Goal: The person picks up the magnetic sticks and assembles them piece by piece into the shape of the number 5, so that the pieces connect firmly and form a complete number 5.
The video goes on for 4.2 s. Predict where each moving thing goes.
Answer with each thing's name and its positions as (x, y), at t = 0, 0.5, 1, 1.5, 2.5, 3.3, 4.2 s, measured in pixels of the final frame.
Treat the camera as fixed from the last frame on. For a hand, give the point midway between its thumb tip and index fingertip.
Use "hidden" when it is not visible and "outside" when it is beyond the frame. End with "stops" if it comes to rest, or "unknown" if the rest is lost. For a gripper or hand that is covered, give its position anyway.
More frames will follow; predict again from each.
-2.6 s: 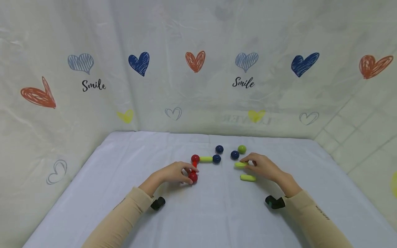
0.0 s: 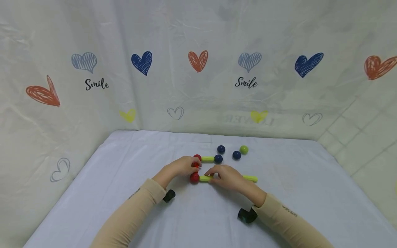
dark blue magnetic ball: (236, 155) (236, 155) (236, 155) (236, 155) (238, 153) (224, 171) (218, 177)
left hand: (205, 170) (205, 170) (206, 169) (207, 174) (212, 180) stops
right hand: (212, 180) (212, 179) (215, 178) (235, 157) (243, 154) (229, 172) (223, 179)

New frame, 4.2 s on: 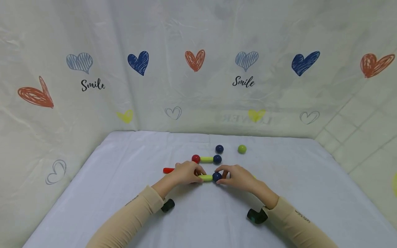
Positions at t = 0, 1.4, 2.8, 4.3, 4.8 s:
lime green magnetic stick: (249, 178) (249, 178) (247, 176) (214, 188) (214, 187)
left hand: (210, 179) (203, 179) (194, 177) stops
right hand: (222, 179) (217, 177) (252, 179) (219, 189) (219, 189)

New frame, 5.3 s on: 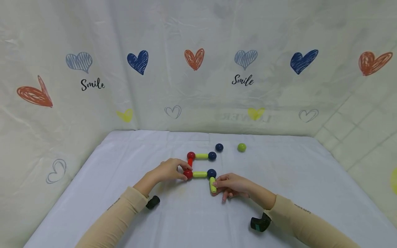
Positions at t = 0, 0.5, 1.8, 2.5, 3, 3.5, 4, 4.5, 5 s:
magnetic stick-and-ball assembly: (190, 160) (192, 160) (209, 156) stops
dark blue magnetic ball: (219, 147) (219, 147) (219, 147) (219, 147) (219, 148) (219, 149) (215, 145) (203, 157) (202, 173)
left hand: (194, 175) (195, 175) (205, 158) (224, 145) (226, 147) (226, 150) (222, 147) (212, 159) (210, 176)
right hand: (219, 187) (219, 188) (216, 175) stops

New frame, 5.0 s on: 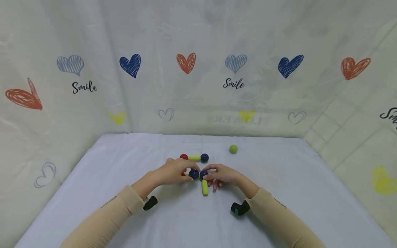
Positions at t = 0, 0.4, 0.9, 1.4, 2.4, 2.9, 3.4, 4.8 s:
lime green magnetic stick: (194, 175) (194, 174) (191, 168) stops
dark blue magnetic ball: (203, 175) (204, 174) (201, 168) (200, 165) stops
lime green magnetic stick: (205, 187) (205, 186) (201, 179) (201, 176) stops
dark blue magnetic ball: (194, 174) (193, 187) (189, 185) (194, 186) (200, 186) stops
left hand: (202, 177) (201, 191) (197, 189) (201, 188) (206, 185) (207, 184) (184, 171) (169, 171)
right hand: (208, 175) (208, 174) (206, 168) (206, 166) stops

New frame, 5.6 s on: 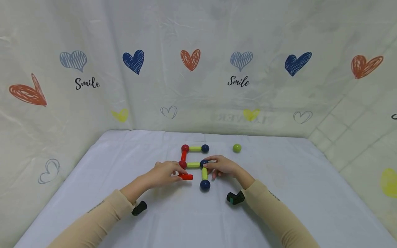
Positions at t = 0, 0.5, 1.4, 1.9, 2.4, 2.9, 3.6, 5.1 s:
red magnetic stick: (185, 177) (191, 184) stops
left hand: (189, 178) (194, 186) (197, 188) (197, 188) (198, 183) (211, 159) (234, 147) (242, 152)
right hand: (209, 164) (209, 164) (212, 162) (213, 179) (209, 187) stops

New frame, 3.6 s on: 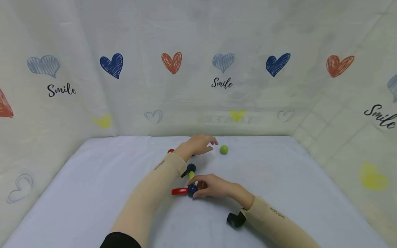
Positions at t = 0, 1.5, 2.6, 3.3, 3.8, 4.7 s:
lime green magnetic ball: (224, 149) (222, 150) (193, 153) (170, 168) (163, 177) (165, 188)
left hand: (220, 148) (228, 153) (201, 155) (176, 170) (170, 179) (172, 189)

